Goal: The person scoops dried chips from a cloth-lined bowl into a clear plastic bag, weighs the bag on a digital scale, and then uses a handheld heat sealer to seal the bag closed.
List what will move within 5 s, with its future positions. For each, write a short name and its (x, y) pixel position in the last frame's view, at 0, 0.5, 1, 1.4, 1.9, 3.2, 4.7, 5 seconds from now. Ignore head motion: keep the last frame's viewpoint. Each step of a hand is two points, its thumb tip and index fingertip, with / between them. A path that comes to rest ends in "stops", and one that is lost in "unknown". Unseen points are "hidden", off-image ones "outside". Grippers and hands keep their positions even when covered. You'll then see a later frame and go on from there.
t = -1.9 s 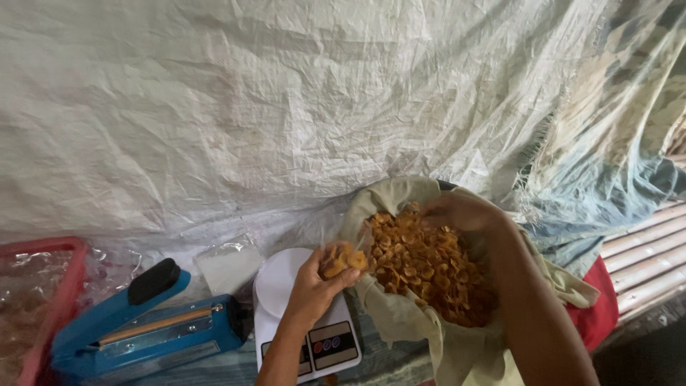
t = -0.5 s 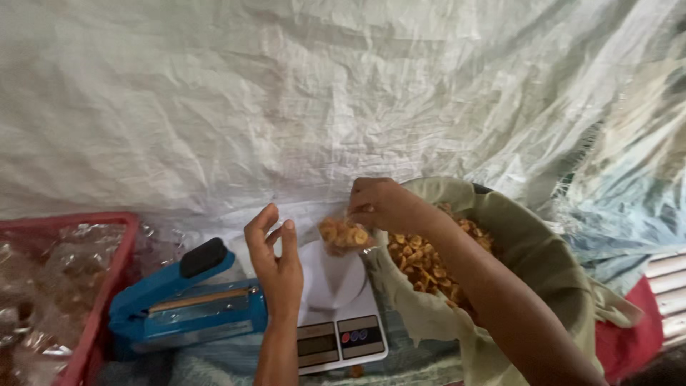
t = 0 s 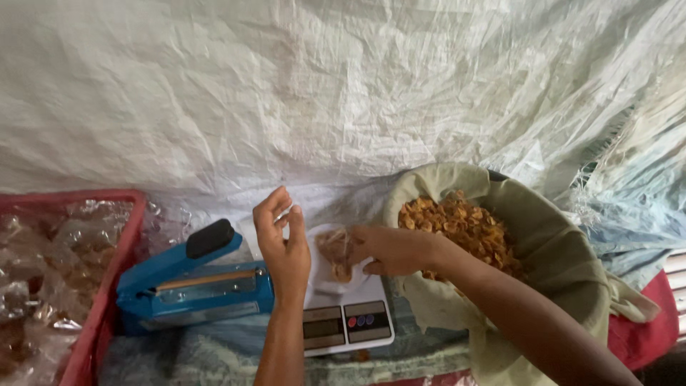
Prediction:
left hand: (297, 206)/(285, 191) (302, 207)/(297, 193) (305, 210)/(302, 197) (306, 210)/(306, 198) (306, 211)/(308, 199) (308, 212)/(310, 200) (327, 213)/(329, 225) (308, 206)/(316, 208)
right hand: (364, 278)/(348, 271) (350, 263)/(357, 258) (361, 282)/(366, 276) (340, 283)/(329, 256) (343, 280)/(342, 276) (347, 269)/(343, 258) (342, 264)/(338, 249) (379, 243)/(370, 244)

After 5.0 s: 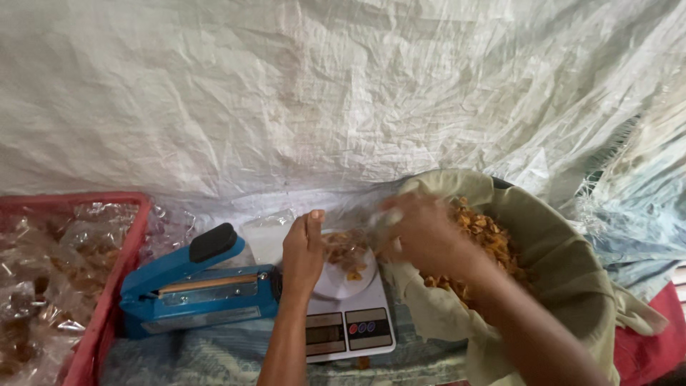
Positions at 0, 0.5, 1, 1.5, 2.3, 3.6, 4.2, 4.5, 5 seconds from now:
left hand: (314, 213)/(321, 215) (320, 216)/(326, 219) (325, 216)/(329, 216) (326, 216)/(329, 220) (327, 216)/(328, 219) (326, 216)/(329, 214) (324, 216)/(326, 214) (321, 216)/(324, 225) (327, 220)/(327, 228)
right hand: (384, 250)/(375, 251) (364, 291)/(351, 275) (357, 284)/(362, 265) (361, 274)/(357, 272) (414, 248)/(402, 243) (370, 307)/(385, 294) (385, 279)/(386, 286) (364, 263)/(348, 257) (359, 250)/(355, 238)

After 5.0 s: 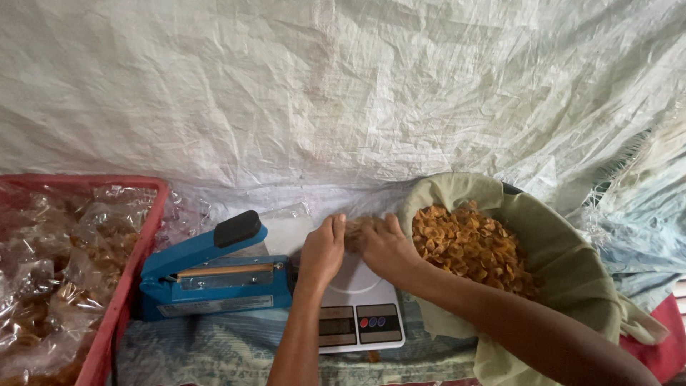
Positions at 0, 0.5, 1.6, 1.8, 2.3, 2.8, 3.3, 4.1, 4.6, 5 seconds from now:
small clear plastic bag of chips: (353, 236) (348, 235) (347, 249) (353, 253) (357, 242) (355, 244) (356, 247) (361, 252) (361, 258) (362, 258)
left hand: (342, 215)/(340, 223) (337, 218)/(336, 231) (344, 251)/(346, 243) (346, 229)/(350, 215) (350, 239)/(350, 210) (343, 251)/(348, 231) (334, 239)/(335, 192) (361, 275)/(359, 255) (354, 269)/(362, 241) (355, 267)/(363, 237)
right hand: (371, 247)/(367, 235) (363, 254)/(350, 246) (368, 253)/(363, 252) (374, 255)/(360, 249) (368, 238)/(371, 234) (466, 224)/(468, 226) (431, 214)/(421, 215) (428, 226)/(428, 229) (443, 235)/(447, 230) (429, 242)/(430, 232)

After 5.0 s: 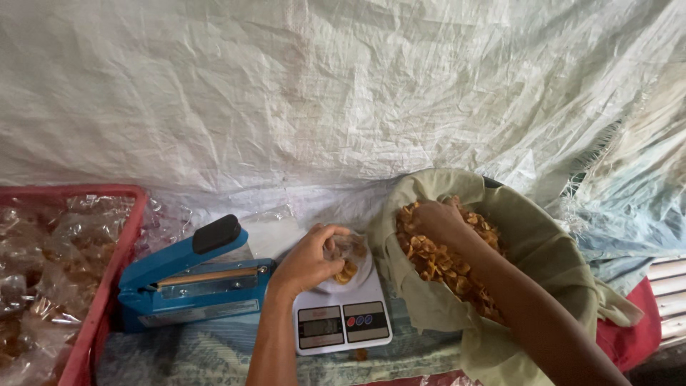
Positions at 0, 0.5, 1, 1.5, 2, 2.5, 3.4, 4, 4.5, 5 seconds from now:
left hand: (339, 265)/(347, 234) (331, 264)/(342, 231) (344, 238)/(332, 199) (339, 234)/(327, 195) (340, 236)/(328, 197) (335, 229)/(323, 195) (326, 225)/(314, 193) (330, 227)/(320, 195) (337, 233)/(325, 196) (314, 280)/(341, 273)
right hand: (414, 236)/(415, 226) (356, 290)/(352, 288) (393, 211)/(375, 216) (402, 209)/(381, 202) (394, 219)/(376, 216) (424, 245)/(418, 237) (401, 242)/(396, 248) (383, 261)/(355, 265) (377, 271)/(342, 273) (370, 259)/(355, 256)

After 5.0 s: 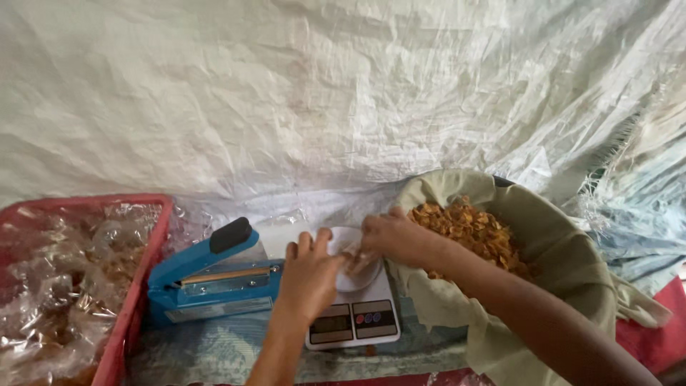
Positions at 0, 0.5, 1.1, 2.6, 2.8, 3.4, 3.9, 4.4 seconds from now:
small clear plastic bag of chips: (357, 257) (374, 227) (350, 236) (358, 228) (364, 233) (354, 233) (370, 228) (354, 219)
left hand: (323, 272)/(348, 266) (357, 245)/(347, 195) (344, 220)/(335, 197) (344, 211)/(341, 206) (346, 213)/(347, 208) (347, 209)/(355, 210) (381, 258)/(349, 196) (346, 225)/(341, 206)
right hand: (377, 253)/(363, 250) (384, 205)/(376, 202) (388, 213)/(380, 165) (382, 212)/(380, 197) (384, 213)/(377, 200) (386, 252)/(387, 231) (378, 208)/(378, 205) (384, 207)/(383, 201)

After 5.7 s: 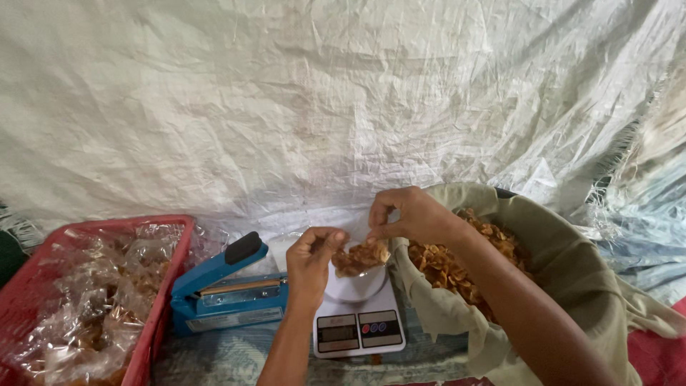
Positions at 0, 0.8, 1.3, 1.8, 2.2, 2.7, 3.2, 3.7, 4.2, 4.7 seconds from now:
small clear plastic bag of chips: (359, 252) (355, 244) (349, 246) (339, 266) (324, 259) (310, 255) (264, 276) (248, 278) (249, 276) (247, 285)
left hand: (340, 235)/(341, 234) (340, 231)/(335, 215) (344, 226)/(342, 211) (338, 234)/(337, 209) (311, 239)/(305, 211) (295, 264)/(283, 244) (272, 291)/(231, 284) (264, 286)/(212, 289) stops
right hand: (371, 238)/(379, 226) (372, 235)/(371, 234) (382, 191)/(357, 209) (347, 238)/(322, 253) (334, 234)/(322, 233) (308, 233)/(315, 229) (256, 249)/(247, 239) (250, 257)/(231, 247) (212, 223)/(204, 215) (228, 265)/(213, 261)

